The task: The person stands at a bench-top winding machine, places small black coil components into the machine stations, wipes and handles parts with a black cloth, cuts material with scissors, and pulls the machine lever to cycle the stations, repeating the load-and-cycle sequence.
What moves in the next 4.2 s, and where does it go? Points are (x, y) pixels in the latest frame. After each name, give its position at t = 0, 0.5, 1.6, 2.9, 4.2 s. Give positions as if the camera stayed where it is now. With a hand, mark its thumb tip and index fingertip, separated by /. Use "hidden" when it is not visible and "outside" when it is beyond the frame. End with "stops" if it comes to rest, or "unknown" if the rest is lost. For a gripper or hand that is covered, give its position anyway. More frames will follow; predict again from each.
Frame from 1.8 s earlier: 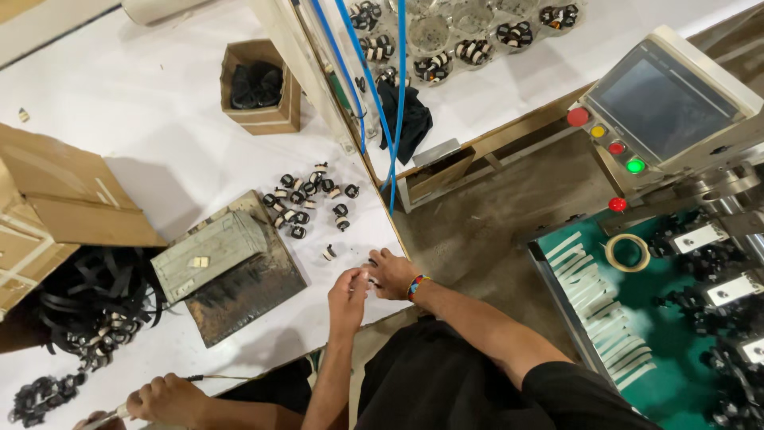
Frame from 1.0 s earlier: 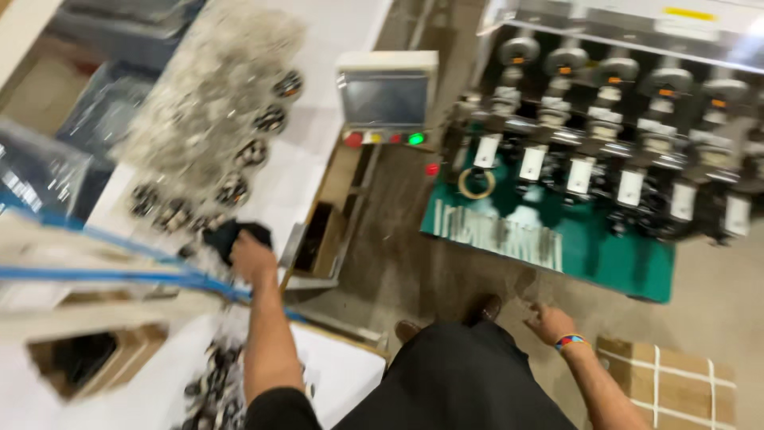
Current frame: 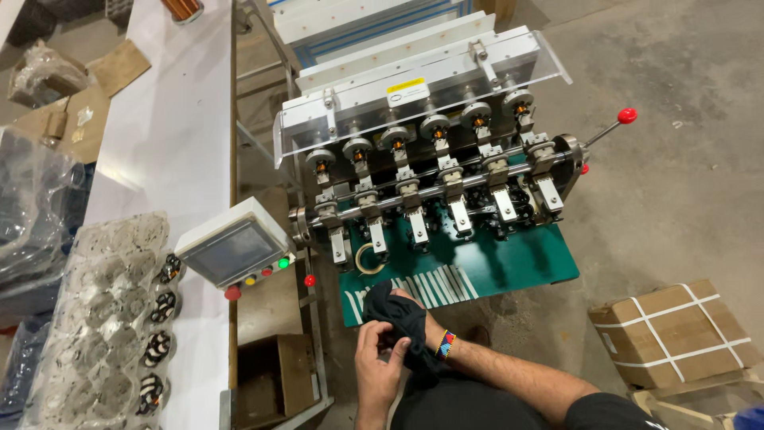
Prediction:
black cloth: (400, 320) (430, 270) (457, 249) (447, 263) (457, 257)
left hand: (407, 339)/(392, 330) (425, 311)/(418, 259) (462, 273)/(430, 232) (447, 263)/(426, 236) (432, 303)/(439, 249)
right hand: (385, 314)/(382, 300) (420, 307)/(421, 262) (489, 239)/(447, 228) (446, 267)/(430, 246) (461, 293)/(456, 233)

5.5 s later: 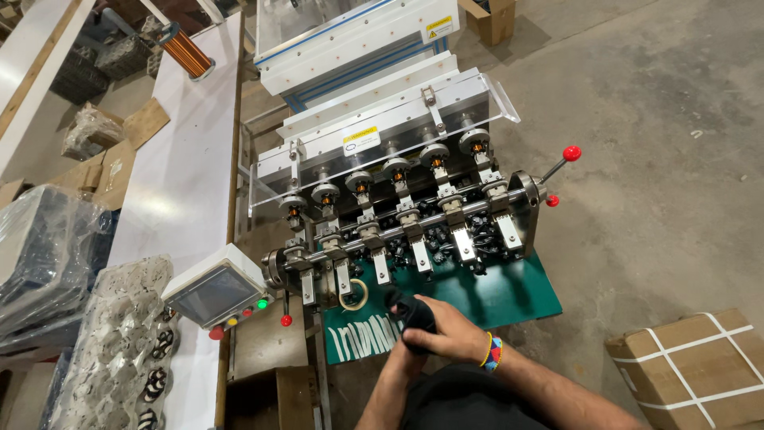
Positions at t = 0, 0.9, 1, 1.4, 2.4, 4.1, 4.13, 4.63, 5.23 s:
black cloth: (412, 315) (432, 303) (445, 282) (439, 309) (409, 270) (262, 387) (247, 396) hidden hidden
left hand: (407, 306)/(435, 308) (446, 322)/(446, 331) (446, 322)/(432, 300) (457, 317)/(439, 295) (390, 313)/(421, 270) (266, 369)/(265, 390) (253, 382)/(247, 405) unknown
right hand: (408, 328)/(401, 305) (442, 285)/(440, 303) (458, 269)/(440, 284) (459, 282)/(424, 303) (410, 306)/(409, 263) (425, 371)/(423, 353) (435, 369)/(435, 350) (488, 380)/(499, 378) (540, 313)/(560, 320)

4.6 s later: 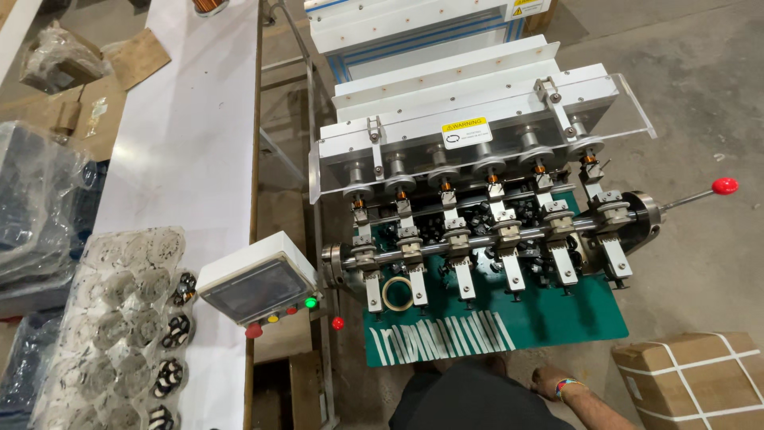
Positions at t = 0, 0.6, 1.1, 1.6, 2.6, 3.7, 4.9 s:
roll of masking tape: (399, 294) (399, 294) (399, 294) (399, 294) (399, 294) (399, 294) (432, 315)
long lever with red knob: (725, 186) (725, 186) (704, 186) (691, 184) (687, 164) stops
right hand: (519, 384)/(527, 382) (583, 324)/(597, 331) (653, 178)/(678, 167) (647, 194)/(683, 205) (651, 233)/(643, 252) (542, 310)/(544, 307) (433, 339)/(435, 327)

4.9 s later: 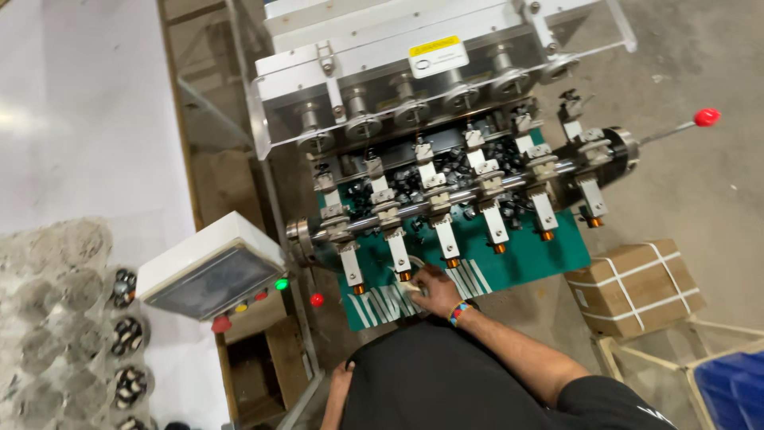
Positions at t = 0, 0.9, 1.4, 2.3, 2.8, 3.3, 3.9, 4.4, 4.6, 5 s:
roll of masking tape: (412, 274) (490, 280) (532, 295) (546, 296) (538, 313) (536, 297) (536, 310) (521, 307) (523, 313) (529, 309)
strip of masking tape: hidden hidden hidden hidden hidden hidden (520, 300) (514, 274) stops
left hand: (360, 342)/(360, 346) (483, 290)/(464, 253) (522, 294)/(505, 279) (532, 256)/(529, 247) (539, 310)/(518, 294) (523, 258)/(512, 253) (522, 297)/(509, 290) (511, 266)/(495, 251) (516, 298)/(495, 285) (504, 274)/(490, 267)
right hand: (412, 294)/(414, 280) (489, 299)/(491, 288) (530, 315)/(529, 303) (533, 281)/(524, 298) (520, 316)/(521, 310) (526, 285)/(517, 304) (520, 303)/(512, 311) (505, 293)/(508, 309) (505, 313)/(505, 314) (518, 298)/(508, 312)

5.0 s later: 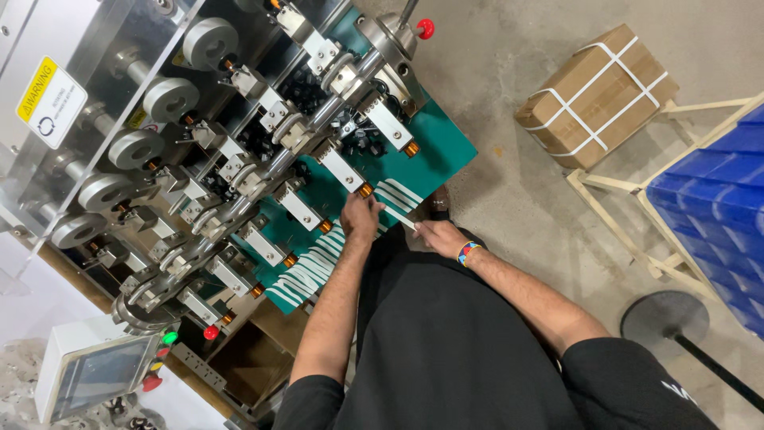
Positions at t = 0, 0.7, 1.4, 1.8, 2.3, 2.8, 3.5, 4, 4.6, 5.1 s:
roll of masking tape: (419, 229) (417, 240) (409, 228) (411, 241) (406, 229) (410, 244) (403, 229) (404, 224) (454, 207) (298, 255)
left hand: (390, 199)/(373, 198) (412, 233)/(397, 222) (380, 196)/(349, 186) (408, 235)/(394, 232) (374, 196)/(360, 190) (405, 238)/(393, 237) (368, 206)/(352, 197) (393, 241)/(377, 208) (388, 264)/(385, 261) outside/(442, 417)
right hand: (407, 221)/(408, 235) (403, 250)/(404, 232) (396, 221)/(410, 231) (394, 251)/(395, 239) (395, 222)/(404, 238) (396, 256)/(397, 243) (386, 224)/(402, 234) (388, 223)/(402, 226) (434, 224)/(440, 214) (316, 263)/(311, 260)

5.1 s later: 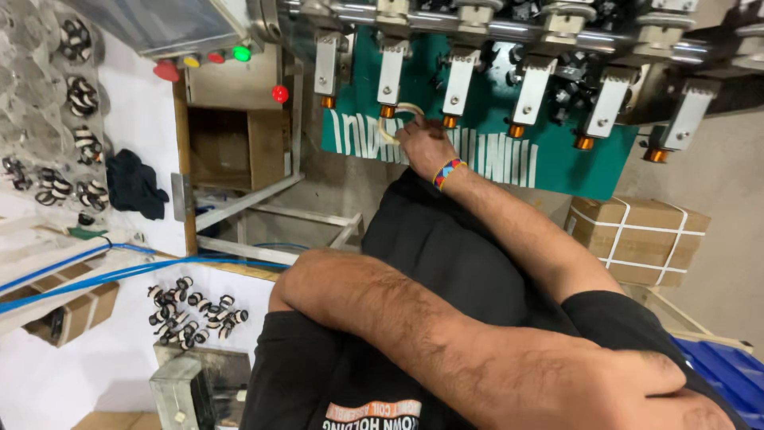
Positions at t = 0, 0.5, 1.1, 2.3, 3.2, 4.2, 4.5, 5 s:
roll of masking tape: (401, 123) (396, 66) stops
black-handled scissors: hidden hidden hidden outside outside (726, 92) (758, 113) (610, 13)
left hand: outside/(694, 422) (458, 311)/(526, 302) (342, 187)/(332, 188) outside outside outside outside outside
right hand: (405, 146)/(402, 139) (421, 92)/(429, 65) (600, 102)/(622, 80) outside outside (727, 113)/(727, 57) outside/(758, 80) (623, 47)/outside

